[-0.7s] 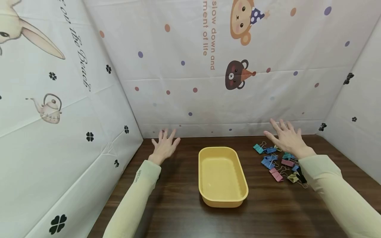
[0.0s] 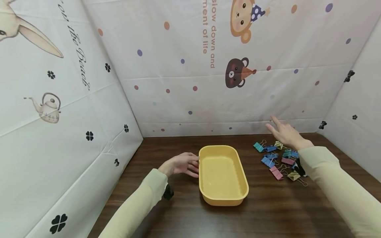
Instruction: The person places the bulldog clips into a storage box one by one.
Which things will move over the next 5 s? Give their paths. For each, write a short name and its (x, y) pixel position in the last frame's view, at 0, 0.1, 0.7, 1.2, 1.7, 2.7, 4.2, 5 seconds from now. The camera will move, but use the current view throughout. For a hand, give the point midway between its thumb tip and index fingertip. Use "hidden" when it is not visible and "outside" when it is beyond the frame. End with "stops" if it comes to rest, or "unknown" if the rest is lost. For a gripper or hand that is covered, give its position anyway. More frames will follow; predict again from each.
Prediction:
teal binder clip: (258, 147) (258, 147) (258, 147) (257, 147) (256, 151) (253, 145) (235, 143) (225, 155)
right hand: (272, 120) (272, 121) (268, 136) (266, 140) (265, 144) (261, 137) (242, 134) (227, 145)

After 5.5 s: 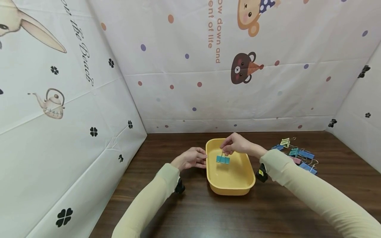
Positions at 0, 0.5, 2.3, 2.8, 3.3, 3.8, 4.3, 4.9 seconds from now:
pale yellow binder clip: (285, 142) (285, 142) hidden (286, 143) (286, 140) (285, 138) (279, 133) (269, 133)

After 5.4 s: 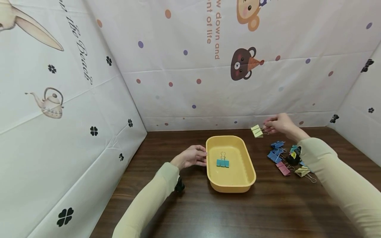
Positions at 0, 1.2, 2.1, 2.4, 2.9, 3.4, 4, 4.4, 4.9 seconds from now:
pale yellow binder clip: (257, 131) (233, 150) (231, 158) stops
blue binder clip: (278, 145) (278, 145) (278, 145) (278, 145) (278, 145) (277, 145) (278, 145) (277, 142) (270, 138)
right hand: (267, 123) (238, 142) (258, 131) (276, 130) (287, 142) (287, 143) (288, 141) (287, 138) (280, 133)

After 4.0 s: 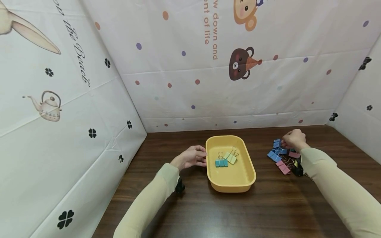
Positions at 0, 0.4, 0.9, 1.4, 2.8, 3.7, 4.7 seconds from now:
blue binder clip: (277, 143) (276, 141) (270, 137) (259, 134) (233, 142) (220, 161) (220, 161)
right hand: (287, 140) (286, 136) (279, 131) (269, 127) (239, 134) (249, 131) (281, 145)

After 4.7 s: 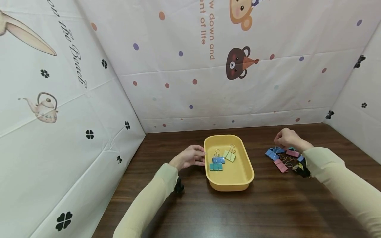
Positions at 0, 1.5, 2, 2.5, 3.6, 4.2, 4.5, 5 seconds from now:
blue binder clip: (279, 150) (275, 149) (272, 146) (273, 144) (271, 139) (255, 133) (247, 134) (238, 140)
right hand: (279, 144) (276, 142) (279, 143) (285, 141) (281, 133) (264, 127) (256, 128) (244, 133)

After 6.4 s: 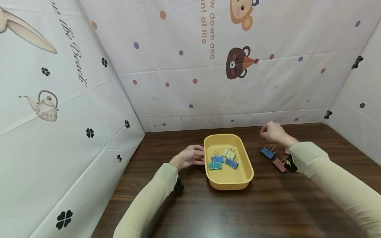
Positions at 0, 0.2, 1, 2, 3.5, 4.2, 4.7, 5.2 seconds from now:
blue binder clip: (267, 153) (267, 153) (267, 153) (258, 145) (236, 141) (227, 145) (224, 155) (224, 155)
right hand: (264, 136) (271, 138) (276, 145) (265, 139) (240, 133) (232, 137) (243, 132) (282, 128)

